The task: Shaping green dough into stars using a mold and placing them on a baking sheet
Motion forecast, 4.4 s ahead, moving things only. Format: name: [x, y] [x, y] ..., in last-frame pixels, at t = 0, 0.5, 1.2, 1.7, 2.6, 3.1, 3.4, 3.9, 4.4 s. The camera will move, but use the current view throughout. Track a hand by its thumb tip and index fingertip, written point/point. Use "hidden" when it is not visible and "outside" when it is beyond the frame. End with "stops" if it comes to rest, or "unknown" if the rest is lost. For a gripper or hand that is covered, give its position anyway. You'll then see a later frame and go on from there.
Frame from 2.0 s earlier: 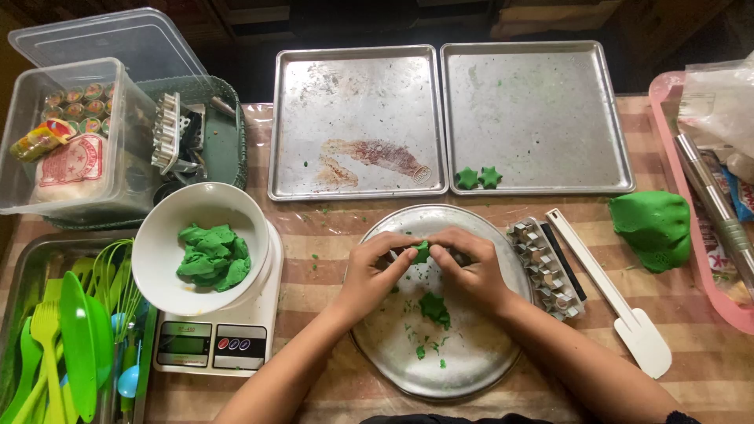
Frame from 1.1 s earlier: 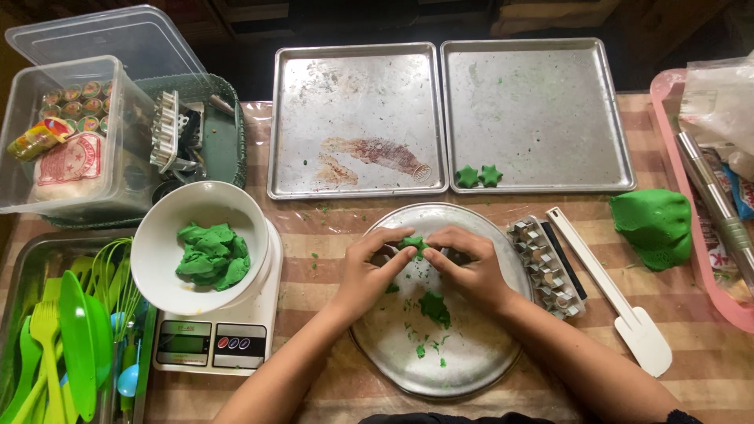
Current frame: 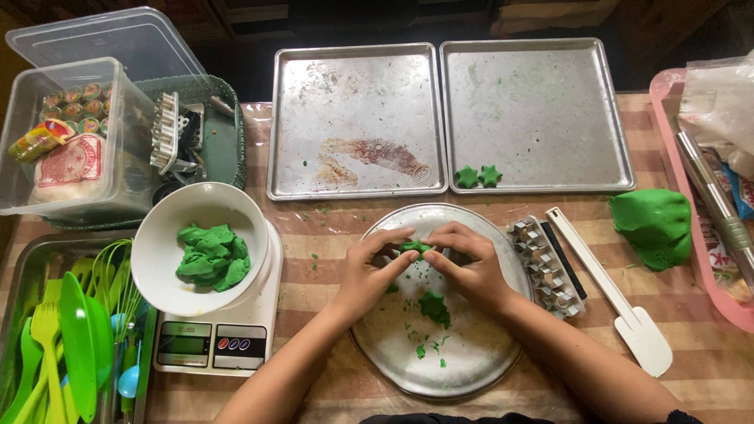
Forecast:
left hand: [418, 254]/[411, 229] [414, 249]/[407, 228] [416, 252]/[411, 232] [415, 257]/[407, 230] [407, 249]/[398, 222] [416, 254]/[415, 235] [417, 255]/[419, 239] [402, 243]/[404, 231] [408, 248]/[404, 233]
right hand: [423, 251]/[423, 243] [435, 238]/[425, 242] [423, 254]/[421, 245] [417, 263]/[419, 246] [422, 254]/[428, 238] [424, 255]/[423, 249] [426, 253]/[424, 251] [438, 242]/[431, 249] [421, 258]/[427, 248]

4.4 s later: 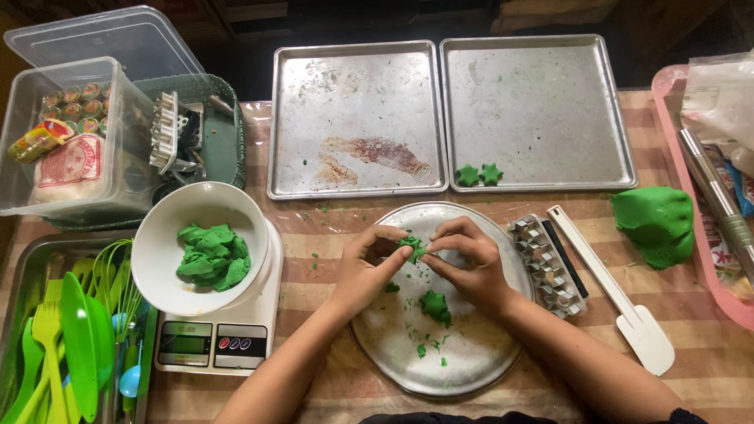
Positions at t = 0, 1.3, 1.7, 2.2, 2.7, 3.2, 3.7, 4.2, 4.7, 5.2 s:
right hand: [421, 257]/[426, 247] [421, 256]/[425, 250] [418, 259]/[424, 253] [422, 256]/[423, 250] [427, 250]/[425, 252] [425, 256]/[427, 252] [421, 259]/[424, 252] [441, 246]/[434, 257] [420, 259]/[423, 257] [419, 258]/[425, 241]

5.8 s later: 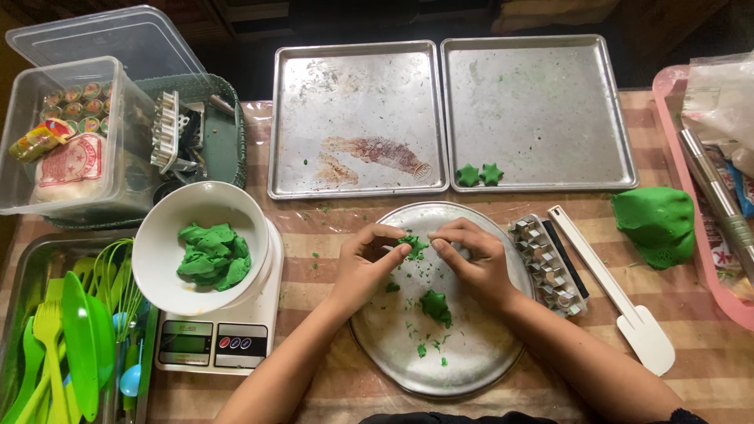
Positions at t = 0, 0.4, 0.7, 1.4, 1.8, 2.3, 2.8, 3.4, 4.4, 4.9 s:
left hand: [406, 247]/[401, 233] [410, 249]/[404, 235] [409, 248]/[404, 235] [416, 255]/[413, 237] [415, 252]/[412, 235] [417, 251]/[420, 241] [420, 254]/[420, 243] [411, 247]/[410, 243] [424, 262]/[418, 249] [408, 246]/[407, 232]
right hand: [433, 241]/[429, 238] [430, 246]/[428, 247] [431, 246]/[435, 242] [422, 255]/[426, 246] [424, 254]/[426, 247] [420, 259]/[422, 250] [424, 256]/[427, 251] [429, 253]/[429, 241] [426, 256]/[424, 256] [427, 254]/[427, 258]

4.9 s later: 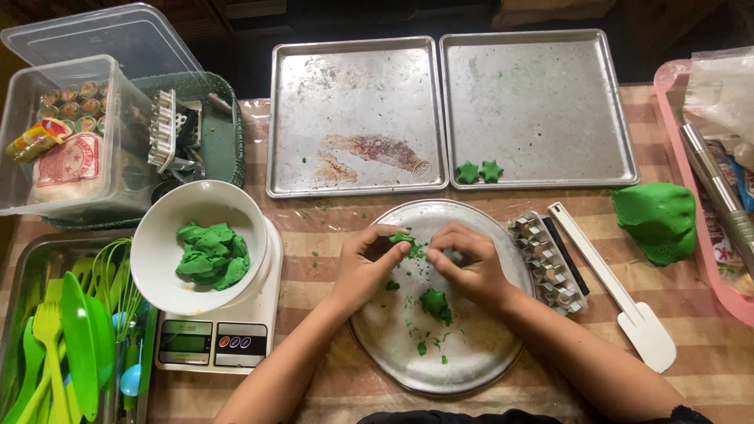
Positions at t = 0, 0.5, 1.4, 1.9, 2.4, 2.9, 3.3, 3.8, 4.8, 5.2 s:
left hand: [408, 244]/[406, 230] [412, 248]/[411, 235] [416, 254]/[414, 241] [415, 254]/[411, 239] [417, 256]/[411, 241] [420, 261]/[415, 246] [420, 260]/[415, 246] [410, 249]/[407, 233] [409, 248]/[410, 239] [414, 252]/[414, 242]

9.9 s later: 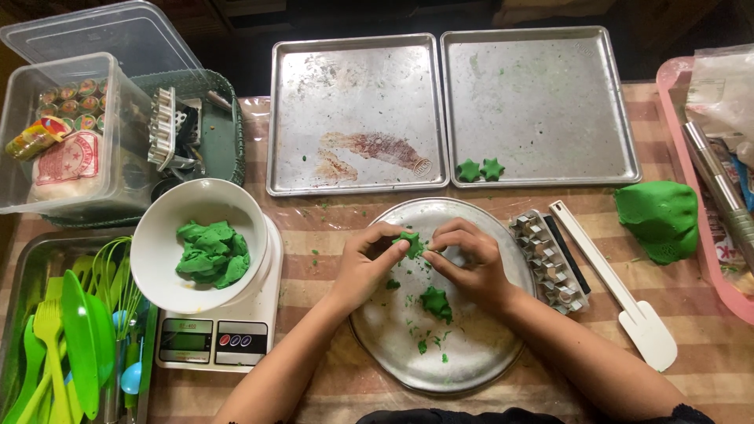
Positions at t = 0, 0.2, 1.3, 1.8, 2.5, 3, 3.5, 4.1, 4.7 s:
right hand: [423, 252]/[428, 248] [430, 243]/[429, 246] [425, 251]/[428, 247] [431, 248]/[435, 250] [430, 248]/[432, 243] [425, 254]/[428, 248] [430, 249]/[428, 246] [441, 241]/[439, 246] [426, 251]/[427, 243]

